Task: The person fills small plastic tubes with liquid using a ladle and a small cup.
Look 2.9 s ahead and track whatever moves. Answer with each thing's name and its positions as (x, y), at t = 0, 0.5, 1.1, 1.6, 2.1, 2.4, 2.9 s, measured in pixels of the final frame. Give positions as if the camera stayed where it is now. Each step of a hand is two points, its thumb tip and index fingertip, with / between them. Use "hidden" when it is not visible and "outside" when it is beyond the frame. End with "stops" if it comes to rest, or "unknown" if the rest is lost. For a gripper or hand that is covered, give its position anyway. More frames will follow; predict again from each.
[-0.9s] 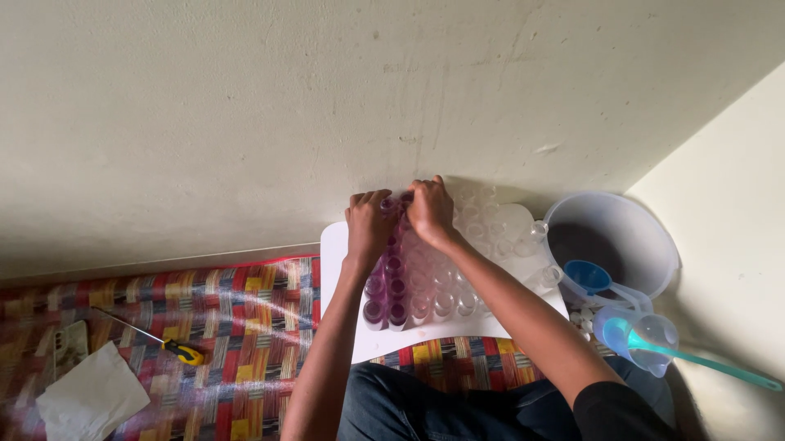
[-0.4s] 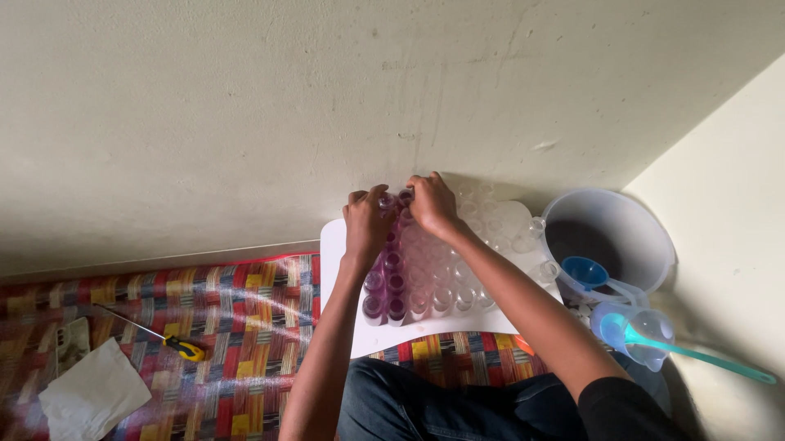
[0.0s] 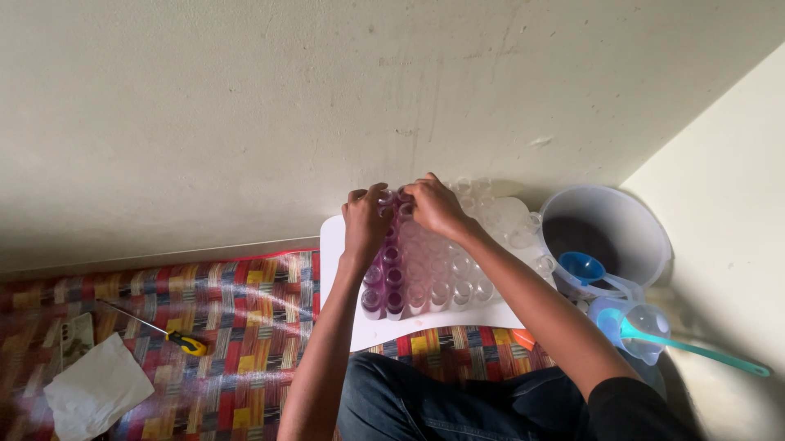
empty clear plastic tube: (407, 213) (407, 213) (433, 185) (568, 271) (579, 306) (576, 301) (567, 299)
left hand: (388, 210)/(386, 185) (388, 216)/(388, 192) (436, 211)/(423, 170) (557, 290)/(558, 242) (558, 291)/(566, 260) (556, 275)/(560, 253) (547, 259)/(551, 241)
right hand: (416, 208)/(404, 203) (416, 212)/(409, 208) (438, 184)/(438, 166) (572, 266)/(575, 248) (582, 309)/(586, 290) (578, 303)/(581, 285) (565, 302)/(570, 284)

